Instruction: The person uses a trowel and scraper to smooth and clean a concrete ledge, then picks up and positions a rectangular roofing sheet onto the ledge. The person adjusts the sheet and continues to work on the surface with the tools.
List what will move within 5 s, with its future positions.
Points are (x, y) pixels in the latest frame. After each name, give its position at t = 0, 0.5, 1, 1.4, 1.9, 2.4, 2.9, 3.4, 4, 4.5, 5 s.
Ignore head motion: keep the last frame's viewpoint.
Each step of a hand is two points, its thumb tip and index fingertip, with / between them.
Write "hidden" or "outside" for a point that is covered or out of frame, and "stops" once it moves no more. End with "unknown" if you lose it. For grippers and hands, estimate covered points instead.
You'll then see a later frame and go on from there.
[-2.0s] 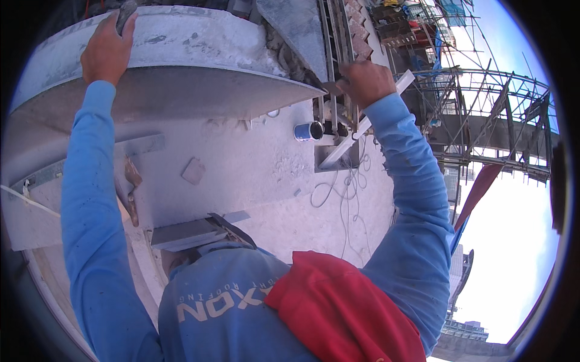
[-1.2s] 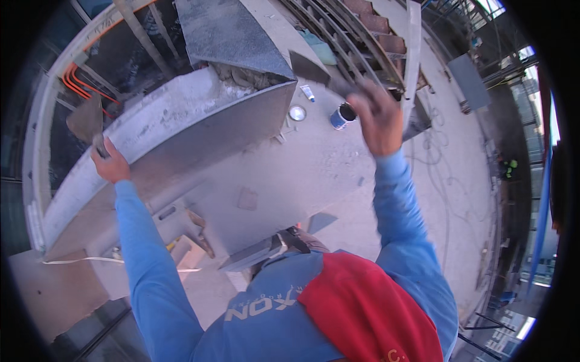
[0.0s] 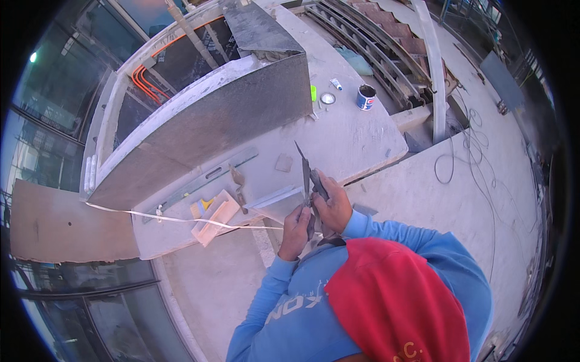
wide-blade metal scraper: (306, 188) (316, 182) (433, 137) (454, 128) (445, 105) (432, 122) (482, 143) (495, 173) (499, 178) (509, 182) (508, 181)
narrow putty knife with dark handle: (313, 174) (337, 192) (461, 126) (462, 110) (457, 113) (448, 120) (485, 131) (500, 170) (504, 170) (514, 180) (505, 190)
left hand: (308, 207)/(316, 208) (318, 203)/(327, 203) (432, 139)/(432, 148) (458, 126)/(455, 129) (446, 117)/(445, 119) (435, 124)/(432, 122) (480, 153)/(474, 151) (496, 182)/(487, 178) (500, 190)/(492, 185) (507, 195)/(500, 188) (507, 197)/(500, 191)
right hand: (316, 197)/(315, 172) (344, 208)/(345, 184) (468, 130)/(457, 133) (470, 120)/(467, 127) (466, 110)/(460, 122) (454, 110)/(449, 125) (490, 137)/(484, 148) (503, 173)/(499, 178) (503, 178)/(500, 186) (512, 192)/(509, 194) (504, 201)/(505, 187)

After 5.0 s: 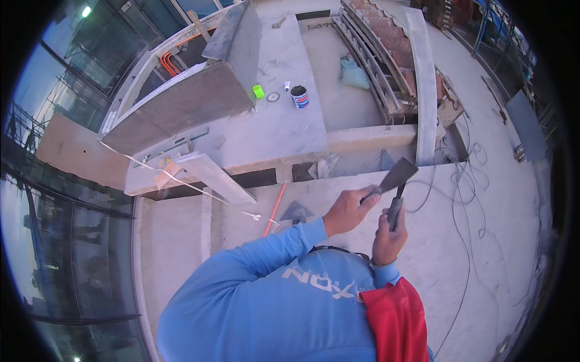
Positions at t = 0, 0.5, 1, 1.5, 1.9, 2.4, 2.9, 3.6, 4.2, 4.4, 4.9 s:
wide-blade metal scraper: (390, 182) (376, 179) (389, 192) (404, 193) (409, 209) (411, 210) (386, 197) (406, 154) (413, 178) (421, 226) (426, 201)
narrow putty knife with dark handle: (397, 201) (383, 194) (402, 193) (424, 198) (437, 195) (437, 189) (408, 215) (438, 218) (424, 222) (446, 217) (419, 224)
left hand: (377, 203)/(375, 195) (364, 201)/(361, 196) (371, 198)/(366, 199) (386, 210)/(386, 201) (387, 223)/(390, 212) (391, 219)/(391, 211) (393, 209)/(387, 213) (393, 170)/(389, 178) (396, 194)/(390, 198) (403, 230)/(397, 228) (409, 222)/(403, 219)
right hand: (387, 214)/(402, 197) (377, 207)/(395, 191) (390, 206)/(403, 191) (407, 212)/(414, 203) (422, 213)/(426, 202) (417, 215)/(433, 205) (402, 222)/(420, 212) (431, 231)/(428, 220) (419, 232)/(419, 222) (427, 228)/(433, 224) (415, 231)/(429, 223)

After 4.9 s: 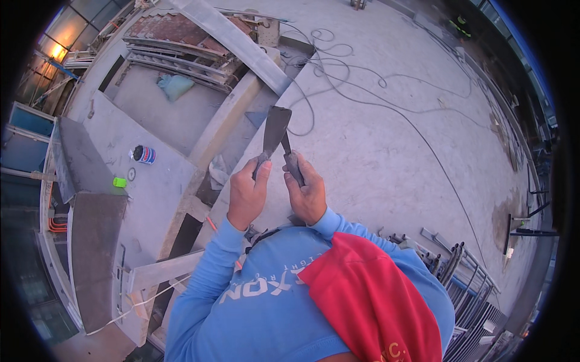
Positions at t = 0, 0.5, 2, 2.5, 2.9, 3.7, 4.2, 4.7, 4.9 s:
wide-blade metal scraper: (272, 138) (245, 132) (243, 143) (250, 152) (257, 155) (235, 141) (236, 156) (243, 154) (243, 158)
narrow putty knife with dark handle: (290, 157) (314, 140) (324, 130) (310, 137) (299, 136) (283, 160) (330, 119) (259, 176) (270, 151)
left hand: (274, 172)/(271, 172) (251, 155)/(244, 154) (256, 166)/(255, 164) (259, 174)/(257, 170) (253, 176)/(266, 177) (245, 168)/(227, 160) (248, 179)/(236, 175) (257, 177)/(251, 173) (254, 176)/(249, 170)
right hand: (293, 167)/(299, 147) (311, 162)/(313, 143) (327, 145)/(322, 139) (308, 142)/(305, 135) (313, 140)/(296, 147) (295, 187)/(293, 158) (333, 132)/(332, 119) (270, 192)/(264, 167) (279, 167)/(276, 151)

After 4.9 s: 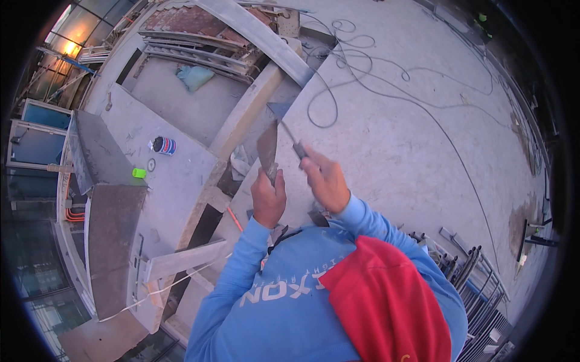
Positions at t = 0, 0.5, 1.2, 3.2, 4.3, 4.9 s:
wide-blade metal scraper: (267, 152) (250, 169) (180, 246) (120, 259) (118, 292) (114, 279)
narrow putty knife with dark handle: (297, 147) (263, 178) (177, 252) (112, 240) (110, 283) (113, 275)
left hand: (279, 171)/(274, 165) (264, 184)/(257, 178) (193, 251)/(190, 251) (125, 274)/(118, 270) (123, 302)/(117, 297) (115, 289)/(110, 283)
right hand: (307, 164)/(302, 146) (279, 191)/(266, 173) (178, 253)/(176, 246) (114, 236)/(111, 235) (113, 286)/(110, 282) (117, 279)/(113, 274)

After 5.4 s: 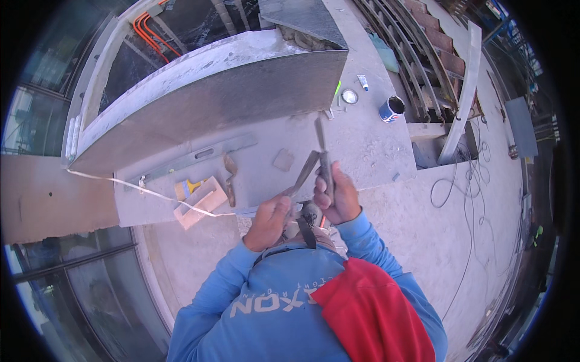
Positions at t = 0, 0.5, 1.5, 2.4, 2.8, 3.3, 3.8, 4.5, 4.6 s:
wide-blade metal scraper: (304, 175) (266, 169) (217, 196) (323, 199) (342, 202) (264, 166) (243, 170) (246, 182) (235, 192)
narrow putty knife with dark handle: (324, 156) (276, 196) (226, 194) (387, 218) (367, 172) (288, 173) (266, 185) (258, 174) (256, 174)
left hand: (287, 198)/(297, 193) (253, 199)/(270, 193) (206, 204)/(225, 211) (324, 212)/(312, 223) (325, 220)/(328, 198) (259, 190)/(262, 182) (238, 194)/(242, 181) (238, 197)/(249, 196) (232, 200)/(243, 199)
right hand: (339, 165)/(322, 175) (274, 212)/(279, 217) (244, 203)/(229, 218) (362, 239)/(380, 223) (344, 206)/(358, 186) (284, 196)/(291, 174) (270, 200)/(280, 178) (251, 197)/(260, 173) (251, 195)/(261, 171)

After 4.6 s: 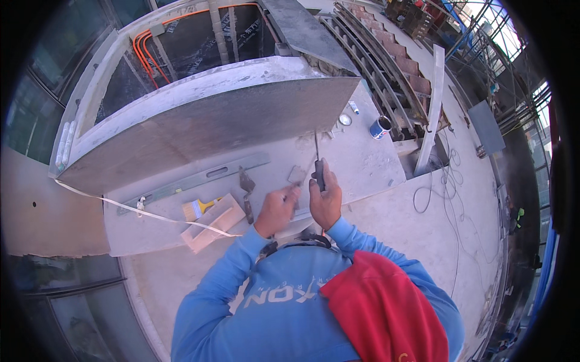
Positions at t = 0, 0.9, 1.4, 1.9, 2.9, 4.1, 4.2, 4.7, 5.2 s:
wide-blade metal scraper: (295, 184) (301, 161) (316, 166) (313, 166) (291, 160) (322, 159) (323, 161) (306, 146) (337, 170)
narrow putty knife with dark handle: (319, 164) (315, 169) (326, 169) (324, 166) (308, 175) (332, 145) (332, 145) (327, 165) (340, 146)
left hand: (298, 188)/(299, 192) (300, 180)/(302, 182) (310, 181)/(308, 186) (308, 182)/(304, 195) (284, 175)/(293, 185) (315, 182)/(306, 173) (318, 182)/(312, 173) (307, 173)/(297, 160) (326, 184)/(318, 171)
right hand: (314, 184)/(324, 161) (316, 180)/(323, 155) (322, 182)/(331, 160) (319, 179)/(327, 155) (304, 186)/(309, 164) (334, 166)/(328, 153) (338, 171)/(331, 157) (324, 180)/(324, 167) (331, 186)/(335, 167)

